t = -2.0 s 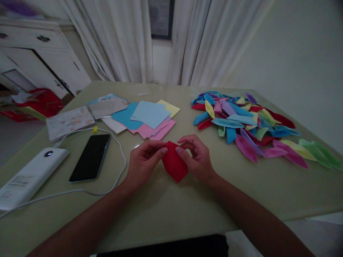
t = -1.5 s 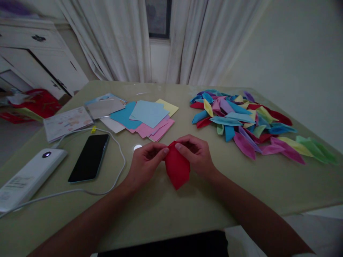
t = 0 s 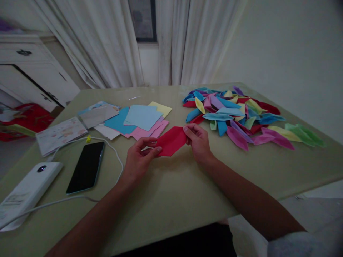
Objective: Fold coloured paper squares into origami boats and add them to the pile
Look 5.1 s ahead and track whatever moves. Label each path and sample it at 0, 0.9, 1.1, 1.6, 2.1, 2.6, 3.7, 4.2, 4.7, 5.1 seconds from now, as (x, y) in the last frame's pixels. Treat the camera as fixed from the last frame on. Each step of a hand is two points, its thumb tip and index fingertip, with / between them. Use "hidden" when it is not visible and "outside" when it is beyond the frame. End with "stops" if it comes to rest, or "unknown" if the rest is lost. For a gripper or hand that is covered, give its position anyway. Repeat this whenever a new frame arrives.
red origami paper: (171, 141) (164, 137) (162, 139) stops
left hand: (162, 147)/(156, 140) (149, 140)/(150, 142) (146, 138)/(146, 139) (156, 145)/(150, 145) (155, 148)/(151, 147) (153, 141)/(153, 144) (155, 144)/(155, 147) (158, 149)/(156, 144) (154, 148)/(157, 142) (155, 146)/(156, 144)
right hand: (182, 127)/(184, 131) (190, 124)/(187, 123) (178, 131)/(179, 128) (174, 134)/(178, 133) (171, 139)/(175, 138) (173, 136)/(173, 139) (173, 137)/(172, 140) (171, 139)/(175, 142) (169, 147)/(170, 139) (172, 140)/(172, 140)

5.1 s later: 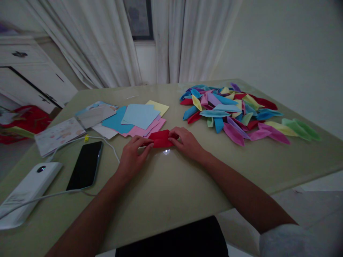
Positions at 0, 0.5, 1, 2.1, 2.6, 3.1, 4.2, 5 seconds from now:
red origami paper: (160, 139) (160, 140) (162, 139) (163, 138) (162, 138) (162, 141) (157, 136) (158, 132)
left hand: (152, 144)/(153, 142) (152, 144)/(154, 142) (152, 147)/(156, 142) (152, 147)/(154, 144) (154, 147)/(156, 144) (155, 146)/(154, 147) (154, 145)/(153, 146) (153, 142)/(148, 135)

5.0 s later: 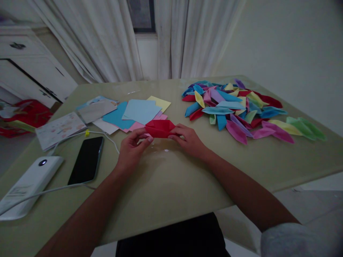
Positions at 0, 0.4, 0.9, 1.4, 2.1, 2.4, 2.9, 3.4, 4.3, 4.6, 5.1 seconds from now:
red origami paper: (160, 128) (158, 132) (158, 132) (160, 130) (159, 130) (160, 132) (160, 135) (159, 132) stops
left hand: (154, 138)/(150, 132) (151, 136)/(147, 133) (151, 136)/(144, 127) (153, 140)/(153, 137) (155, 139)/(148, 135) (153, 137)/(146, 139) (153, 138)/(152, 142) (153, 137)/(148, 137) (153, 141)/(154, 140) stops

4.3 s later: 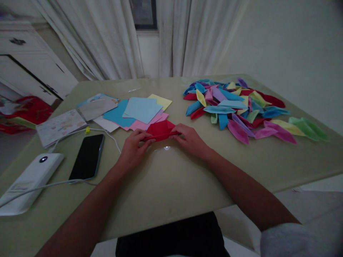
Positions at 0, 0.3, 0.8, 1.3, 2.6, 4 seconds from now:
red origami paper: (161, 130) (162, 133) (162, 131) (179, 169) outside outside
left hand: (153, 139)/(154, 138) (156, 141)/(157, 140) (158, 141)/(157, 138) (161, 175)/(149, 166) outside outside
right hand: (170, 136)/(169, 135) (171, 133)/(171, 138) (169, 131)/(171, 135) (193, 186)/(190, 185) outside outside

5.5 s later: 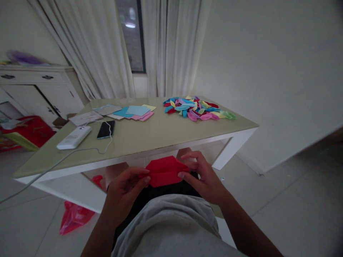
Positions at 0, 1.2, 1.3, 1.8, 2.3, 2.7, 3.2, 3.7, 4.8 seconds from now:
red origami paper: (166, 171) (164, 171) (164, 171) (166, 171) (166, 169) (156, 156) (162, 161) (165, 164) (169, 168)
left hand: (150, 176)/(148, 173) (148, 176)/(144, 173) (147, 175)/(144, 172) (153, 172)/(149, 165) (153, 172)/(151, 169) (147, 170)/(145, 163) (153, 166)/(148, 153) (153, 171)/(155, 172) (156, 177)/(159, 166)
right hand: (180, 173)/(180, 161) (182, 171)/(182, 172) (182, 170)/(183, 170) (182, 167)/(182, 166) (180, 161)/(179, 164) (171, 168)/(172, 159) (176, 162)/(172, 162) (178, 168)/(178, 170) (184, 167)/(181, 165)

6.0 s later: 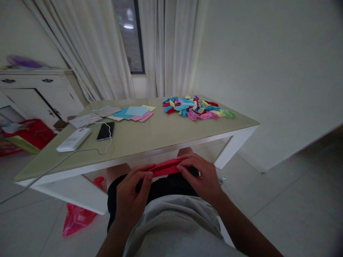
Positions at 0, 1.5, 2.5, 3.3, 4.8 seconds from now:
red origami paper: (166, 168) (166, 173) (167, 177) (167, 175) (190, 91)
left hand: (151, 173)/(155, 175) (150, 177)/(155, 178) (150, 178)/(155, 182) (154, 177)/(159, 174) (139, 123)/(140, 125)
right hand: (179, 166)/(178, 168) (177, 173)/(177, 170) (179, 175)/(176, 175) (169, 177)/(168, 167) (191, 95)/(192, 92)

